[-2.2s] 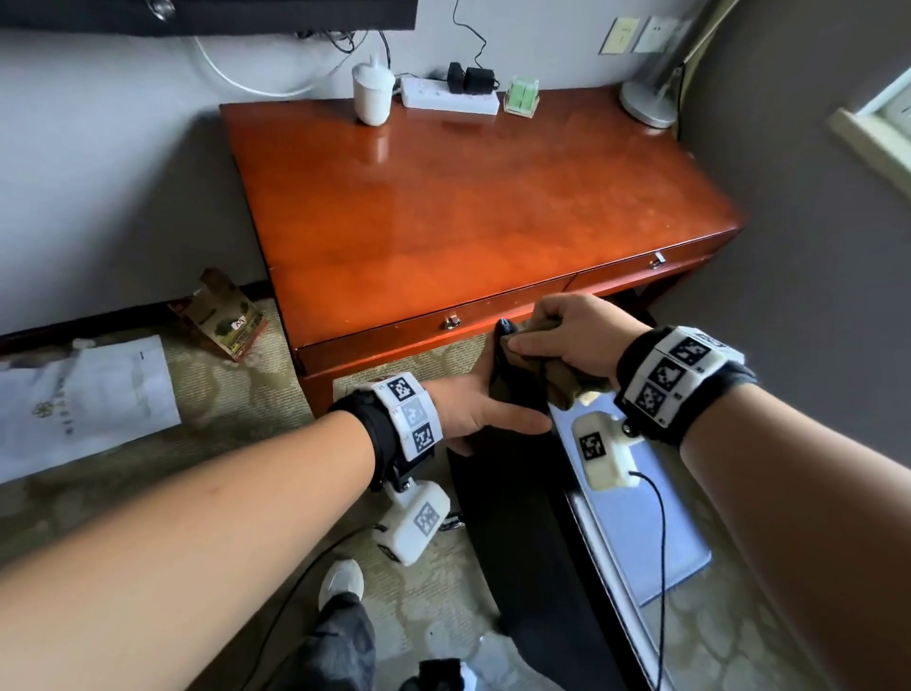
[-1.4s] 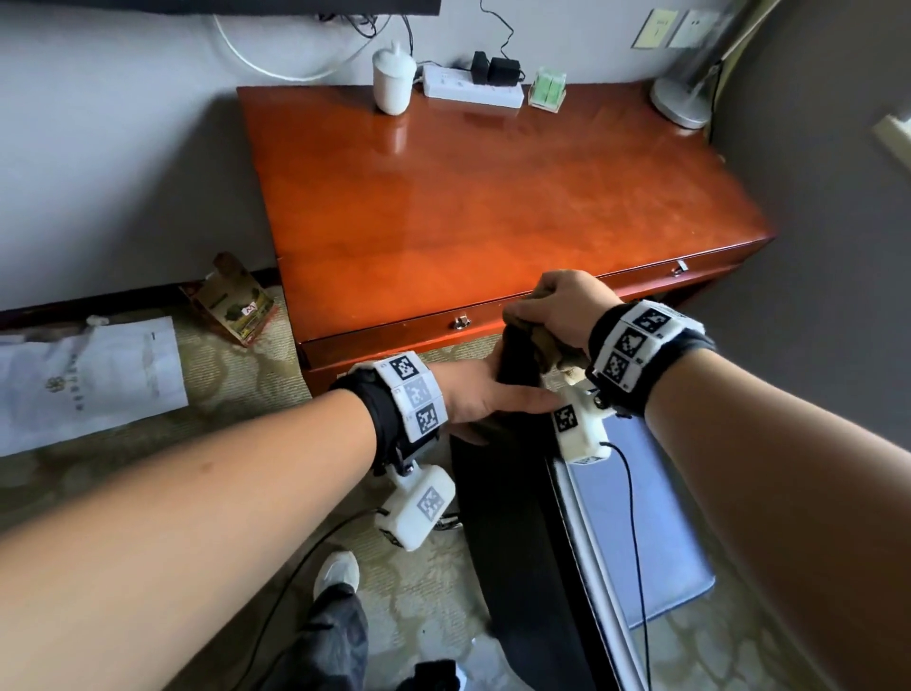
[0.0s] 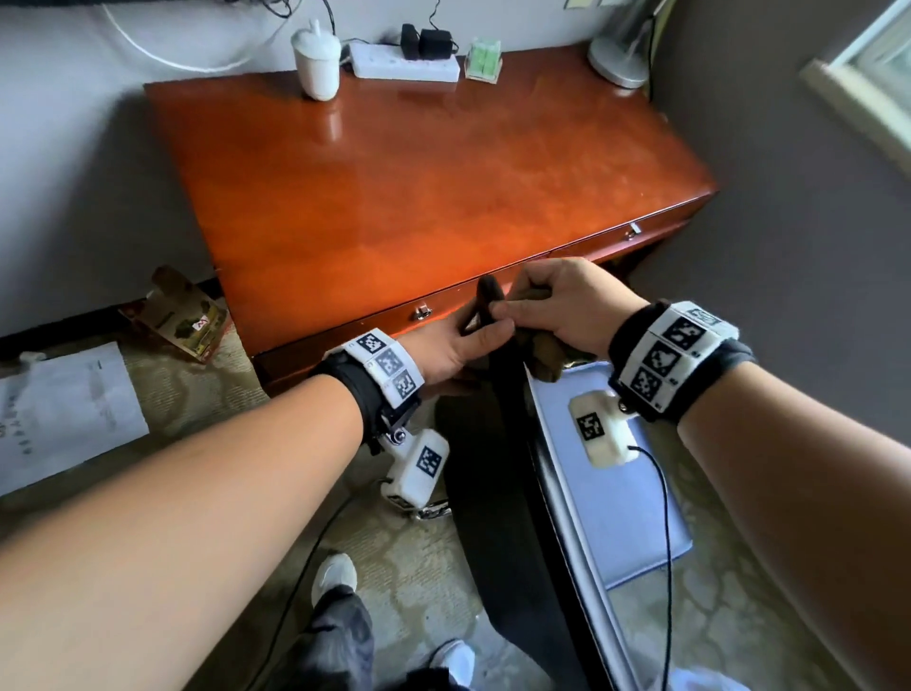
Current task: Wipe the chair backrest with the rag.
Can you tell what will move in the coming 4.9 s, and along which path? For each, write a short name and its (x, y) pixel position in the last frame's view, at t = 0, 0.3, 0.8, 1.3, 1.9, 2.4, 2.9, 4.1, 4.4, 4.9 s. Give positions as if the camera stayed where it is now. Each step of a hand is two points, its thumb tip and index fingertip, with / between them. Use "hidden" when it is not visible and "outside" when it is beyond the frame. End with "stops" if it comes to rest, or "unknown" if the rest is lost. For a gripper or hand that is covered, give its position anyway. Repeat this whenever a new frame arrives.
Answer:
olive-brown rag: (544, 352) (551, 366) (599, 572) (725, 690) (611, 652) (604, 668) outside (709, 555) (712, 492) (731, 426)
black leather swivel chair: (548, 506) (552, 509) (589, 628) (630, 679) (593, 634) (594, 676) outside (586, 598) (577, 535) (581, 477)
left hand: (526, 320)/(514, 309) (488, 264)/(501, 314) (535, 445)/(533, 434) (560, 520)/(557, 527) (540, 437)/(533, 441) (564, 547)/(541, 555) (581, 573)/(549, 569) (538, 477)/(523, 455) (528, 408)/(519, 390) (526, 329)/(516, 320)
right hand: (493, 309)/(518, 315) (536, 325)/(528, 324) (576, 568)/(559, 546) (719, 686)/(735, 664) (580, 627)/(610, 605) (570, 636)/(605, 617) outside (762, 487)/(766, 497) (753, 425)/(747, 430) (733, 392)/(742, 368)

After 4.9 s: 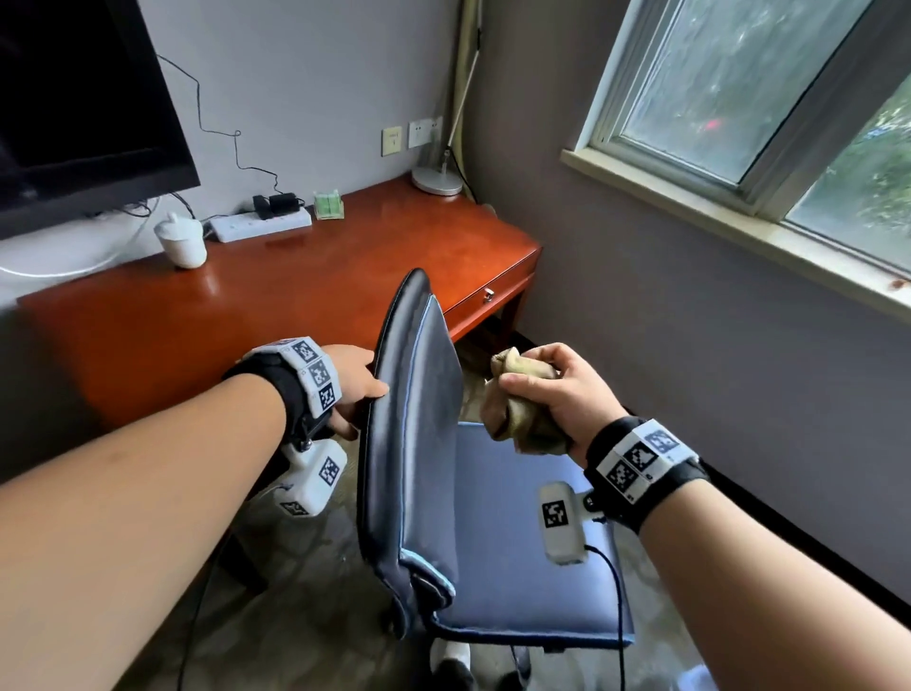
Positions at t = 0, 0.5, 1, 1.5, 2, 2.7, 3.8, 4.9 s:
olive-brown rag: (521, 405) (478, 337) (447, 308) (426, 324) (428, 336) (448, 310) stops
black leather swivel chair: (463, 492) (460, 441) (459, 417) (451, 421) (452, 426) (459, 418) (453, 403) (461, 403)
left hand: (380, 391)/(374, 387) (406, 319)/(398, 272) (404, 312)/(413, 271) (392, 325)/(401, 282) (390, 326)/(397, 282) (396, 317)/(405, 277) (402, 310)/(413, 271) (403, 310)/(414, 276)
right hand: (502, 380)/(520, 365) (474, 316)/(470, 305) (446, 284)/(446, 285) (432, 306)/(424, 301) (431, 316)/(420, 315) (454, 294)/(445, 290) (457, 295)/(445, 284) (454, 297)/(452, 286)

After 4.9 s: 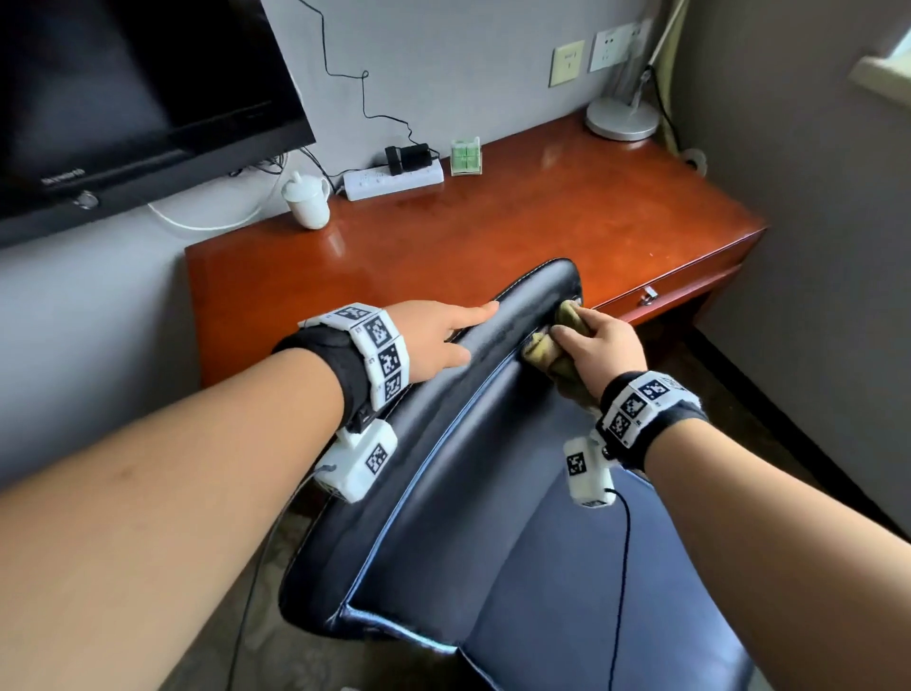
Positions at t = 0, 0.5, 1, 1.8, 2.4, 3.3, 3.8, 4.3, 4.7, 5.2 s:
olive-brown rag: (555, 349) (542, 352) (535, 360) (568, 339) (552, 368) (507, 368) (541, 330) (511, 388) (508, 381) (517, 418)
black leather swivel chair: (512, 506) (503, 500) (506, 503) (512, 510) (508, 514) (482, 496) (487, 478) (501, 497) (486, 507) (485, 548)
left hand: (464, 348)/(496, 297) (459, 347)/(491, 298) (461, 350)/(495, 301) (464, 348)/(496, 300) (464, 355)/(495, 298) (454, 368)/(486, 291) (456, 357)/(492, 283) (469, 364)/(500, 288) (436, 383)/(471, 314) (427, 422)/(456, 344)
right hand: (558, 328)/(563, 306) (558, 356)/(533, 321) (546, 367)/(527, 336) (574, 319)/(564, 317) (560, 348)/(542, 349) (524, 353)/(519, 346) (557, 319)/(542, 312) (520, 369)/(517, 349) (525, 362)/(516, 362) (530, 400)/(520, 383)

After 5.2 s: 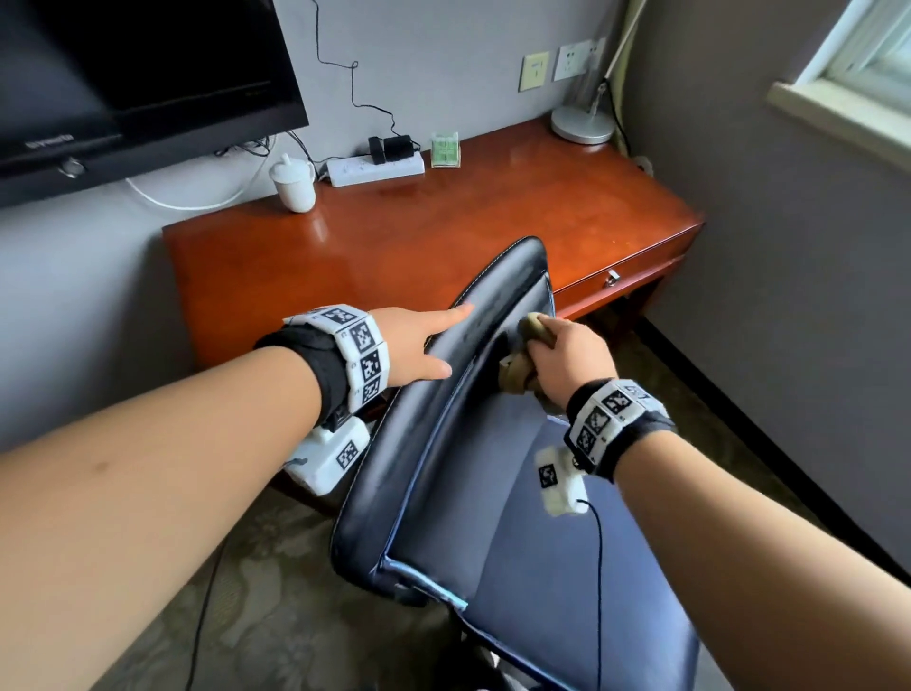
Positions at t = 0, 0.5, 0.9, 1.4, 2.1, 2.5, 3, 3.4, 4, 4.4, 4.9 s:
olive-brown rag: (522, 360) (460, 390) (477, 416) (458, 398) (457, 402) (490, 416) (465, 433) (572, 304) (508, 328) (442, 394) (435, 413)
black leather swivel chair: (505, 463) (478, 480) (494, 488) (482, 486) (483, 486) (507, 484) (507, 473) (519, 431) (513, 418) (522, 433) (489, 475)
left hand: (451, 359)/(474, 293) (423, 375)/(438, 302) (440, 364)/(448, 297) (420, 369)/(441, 313) (419, 367)/(437, 318) (432, 356)/(455, 309) (438, 341)/(465, 299) (441, 334)/(487, 286) (435, 323)/(486, 281) (440, 323)/(474, 272) (390, 374)/(427, 339)
right hand: (534, 343)/(523, 331) (472, 372)/(471, 368) (487, 394)/(469, 390) (470, 384)/(471, 380) (466, 382)/(460, 376) (484, 387)/(479, 392) (469, 407)/(463, 396) (581, 284)/(572, 286) (520, 320)/(520, 311) (453, 392)/(448, 367) (445, 404)/(443, 383)

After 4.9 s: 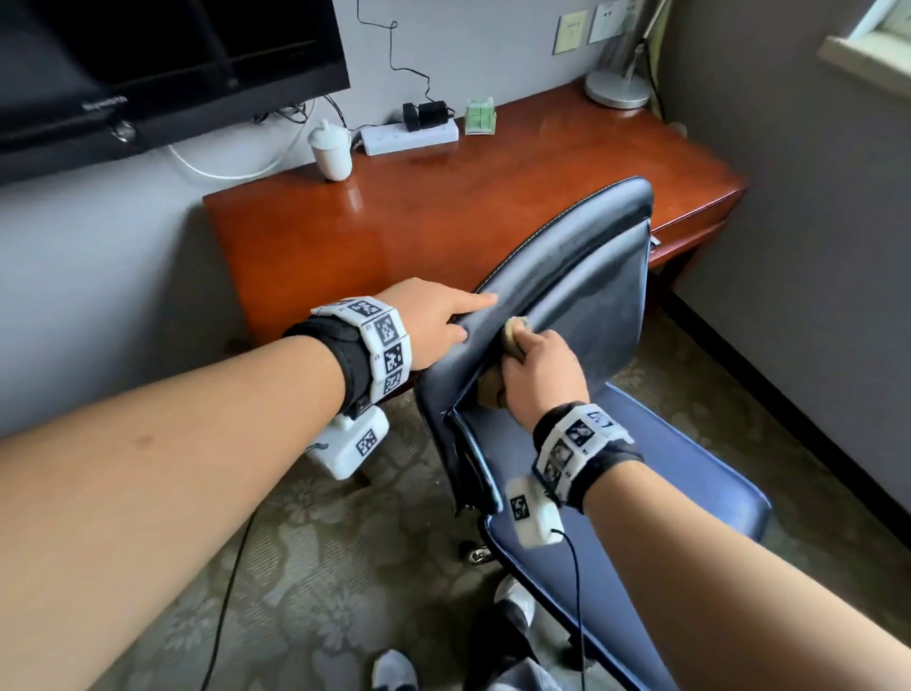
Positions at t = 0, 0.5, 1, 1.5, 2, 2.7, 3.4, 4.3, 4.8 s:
olive-brown rag: (500, 365) (534, 358) (543, 347) (496, 419) (478, 398) (491, 386) (536, 437) (628, 253) (579, 269)
black leather swivel chair: (562, 420) (557, 439) (553, 435) (563, 434) (549, 433) (549, 443) (548, 476) (580, 376) (561, 379)
left hand: (462, 323)/(497, 289) (465, 327)/(503, 293) (466, 333)/(501, 301) (466, 334)/(500, 303) (457, 332)/(488, 300) (461, 344)/(491, 309) (474, 363)/(499, 305) (543, 258)/(534, 218) (535, 260)/(531, 223)
right hand: (512, 355)/(507, 336) (544, 339)/(532, 317) (553, 327)/(549, 322) (499, 405)/(490, 390) (484, 386)/(486, 376) (497, 387)/(492, 370) (531, 412)/(534, 422) (637, 230)/(630, 229) (591, 253)/(589, 257)

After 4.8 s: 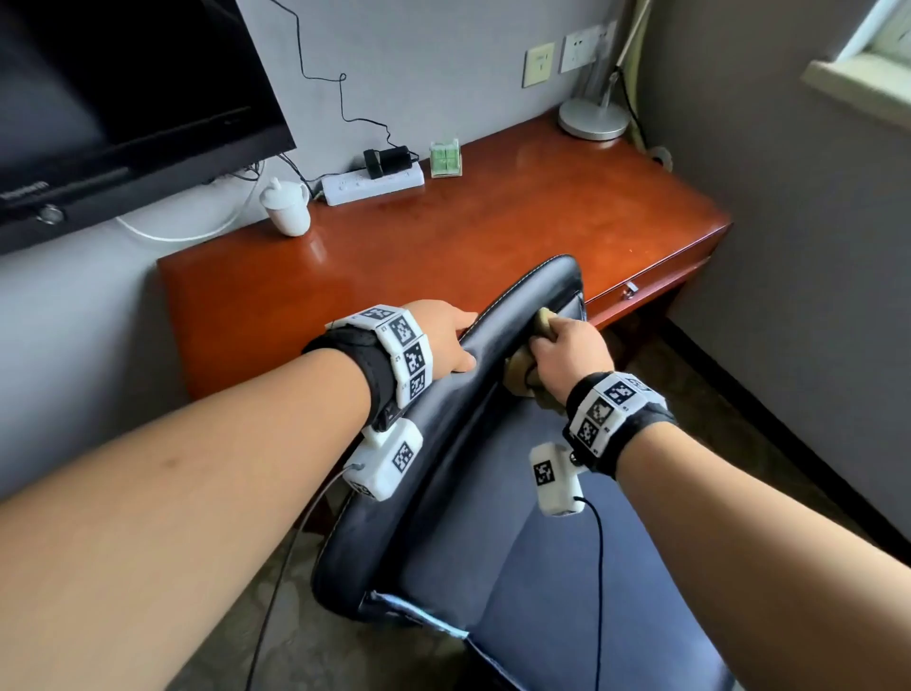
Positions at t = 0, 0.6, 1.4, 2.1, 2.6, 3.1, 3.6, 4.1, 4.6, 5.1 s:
olive-brown rag: (527, 359) (434, 533) outside outside outside outside outside outside outside outside
black leather swivel chair: (505, 492) (440, 647) outside outside outside outside outside outside outside outside
left hand: (473, 357)/(473, 308) (383, 551)/(355, 548) (383, 666)/(363, 672) outside outside outside outside outside outside outside
right hand: (539, 342)/(537, 345) (434, 499)/(420, 516) outside outside outside outside outside outside outside outside

